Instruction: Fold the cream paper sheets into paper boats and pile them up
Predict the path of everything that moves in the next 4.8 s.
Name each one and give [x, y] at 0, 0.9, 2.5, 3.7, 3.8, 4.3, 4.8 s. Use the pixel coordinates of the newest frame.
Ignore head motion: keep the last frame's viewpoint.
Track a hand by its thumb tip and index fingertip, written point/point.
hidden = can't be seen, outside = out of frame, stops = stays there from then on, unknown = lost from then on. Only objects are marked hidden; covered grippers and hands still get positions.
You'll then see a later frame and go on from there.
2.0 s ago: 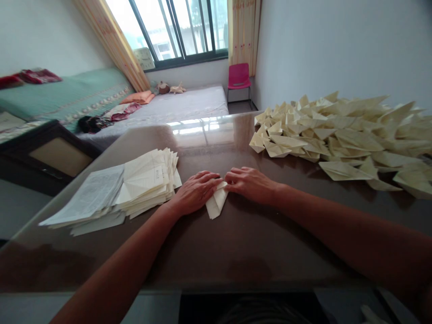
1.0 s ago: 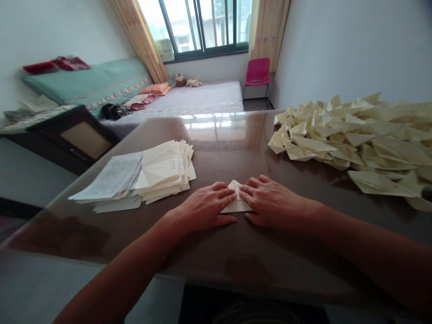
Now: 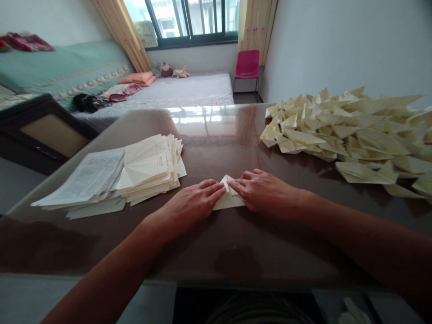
left hand: [216, 205]/[229, 191] [228, 207]/[234, 197] [224, 195]/[230, 190] [214, 199]/[218, 197] [216, 200]/[227, 195] [220, 198]/[226, 195] [222, 189]/[222, 171]
right hand: [244, 198]/[229, 187] [257, 209]/[238, 197] [237, 185]/[240, 183] [254, 206]/[243, 195] [253, 206]/[237, 192] [239, 192]/[243, 182] [237, 187]/[229, 179]

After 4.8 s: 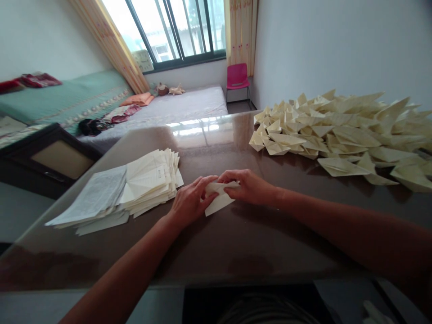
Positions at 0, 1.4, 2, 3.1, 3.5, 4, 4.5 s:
folded cream paper sheet: [219, 196] [223, 192] [222, 190] [223, 187] [223, 187] [224, 188] [229, 188]
left hand: [215, 194]/[214, 178] [216, 205]/[217, 199] [210, 191]/[210, 192] [218, 203]/[229, 196] [217, 203]/[227, 197] [217, 203]/[225, 199] [227, 191]/[233, 179]
right hand: [228, 190]/[220, 185] [237, 196]/[236, 197] [235, 183]/[236, 186] [233, 187]/[232, 185] [245, 199]/[243, 201] [238, 185]/[239, 181] [238, 190]/[234, 187]

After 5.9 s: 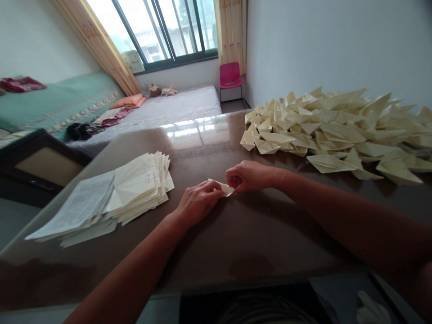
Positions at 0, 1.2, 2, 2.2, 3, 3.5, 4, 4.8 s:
folded cream paper sheet: [223, 190] [224, 192] [220, 193] [210, 205] [212, 215] [211, 215] [212, 213] [215, 171]
left hand: [221, 196]/[226, 196] [223, 192]/[224, 186] [225, 193]/[222, 187] [223, 197]/[220, 190] [222, 204]/[214, 198] [220, 199]/[215, 196] [220, 193]/[221, 194] [208, 176]/[203, 179]
right hand: [237, 191]/[233, 188] [231, 186]/[232, 186] [230, 190]/[230, 188] [231, 192]/[230, 190] [230, 194]/[228, 193] [226, 196]/[222, 194] [225, 192]/[231, 196] [227, 174]/[234, 182]

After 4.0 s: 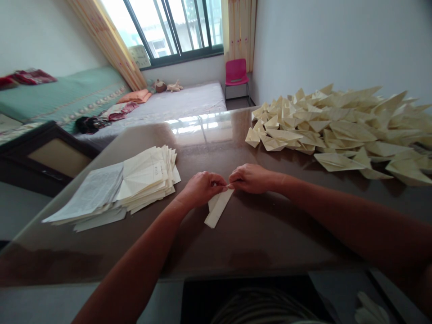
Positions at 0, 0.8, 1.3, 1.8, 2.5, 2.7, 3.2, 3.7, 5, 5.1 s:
folded cream paper sheet: [217, 205] [221, 165] [220, 178] [219, 177] [217, 188] [215, 190] [217, 191] [217, 193] [221, 187] [221, 187]
left hand: [226, 187]/[226, 187] [214, 169]/[209, 172] [217, 181]/[216, 179] [217, 181]/[210, 169] [212, 187]/[208, 189] [210, 191]/[209, 186] [210, 194]/[214, 191] [215, 189]/[216, 191] [214, 184]/[215, 185] [212, 183]/[214, 186]
right hand: [230, 185]/[236, 190] [233, 168]/[239, 177] [227, 187]/[227, 188] [226, 183]/[219, 175] [223, 187]/[222, 187] [224, 189]/[222, 189] [224, 189]/[222, 190] [223, 188]/[222, 189] [222, 184]/[222, 181] [221, 183]/[222, 181]

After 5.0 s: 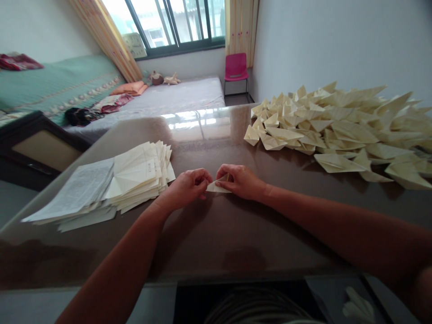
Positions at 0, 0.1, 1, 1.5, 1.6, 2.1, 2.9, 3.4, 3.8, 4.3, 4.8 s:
folded cream paper sheet: [217, 187] [218, 187] [221, 186] [222, 178] [221, 180] [221, 178] [221, 179] [224, 182] [225, 185] stops
left hand: [210, 184]/[211, 185] [208, 183]/[211, 186] [215, 181]/[206, 191] [214, 178]/[198, 191] [215, 178]/[200, 194] [219, 182]/[211, 181] [213, 177]/[210, 170] [217, 178]/[215, 173] [212, 189]/[217, 184] [213, 189]/[215, 189] [216, 191]/[219, 193]
right hand: [219, 183]/[219, 181] [218, 183]/[219, 180] [218, 182]/[221, 180] [218, 188]/[211, 170] [220, 194]/[210, 173] [218, 189]/[214, 173] [228, 175]/[212, 156] [225, 177]/[214, 162] [233, 180]/[226, 174] [238, 183]/[231, 186] [239, 184]/[231, 187]

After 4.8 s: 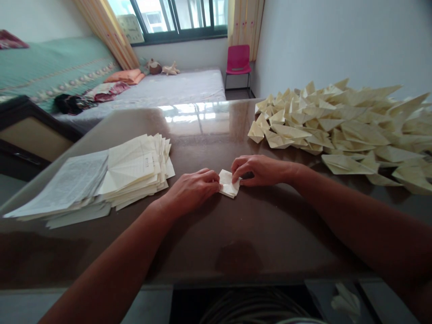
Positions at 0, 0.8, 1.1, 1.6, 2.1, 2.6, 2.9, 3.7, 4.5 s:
left hand: [219, 189]/[221, 192] [216, 197]/[227, 194] [219, 195]/[226, 193] [219, 195]/[225, 192] [220, 194]/[224, 189] [219, 186]/[221, 186] [217, 181]/[219, 179] [215, 177]/[216, 173] [213, 187]/[226, 177]
right hand: [242, 183]/[234, 186] [241, 190]/[230, 186] [237, 186]/[230, 184] [231, 183]/[221, 177] [232, 207]/[215, 176] [236, 183]/[233, 183] [232, 176]/[231, 180] [233, 175]/[232, 172] [243, 186]/[235, 184]

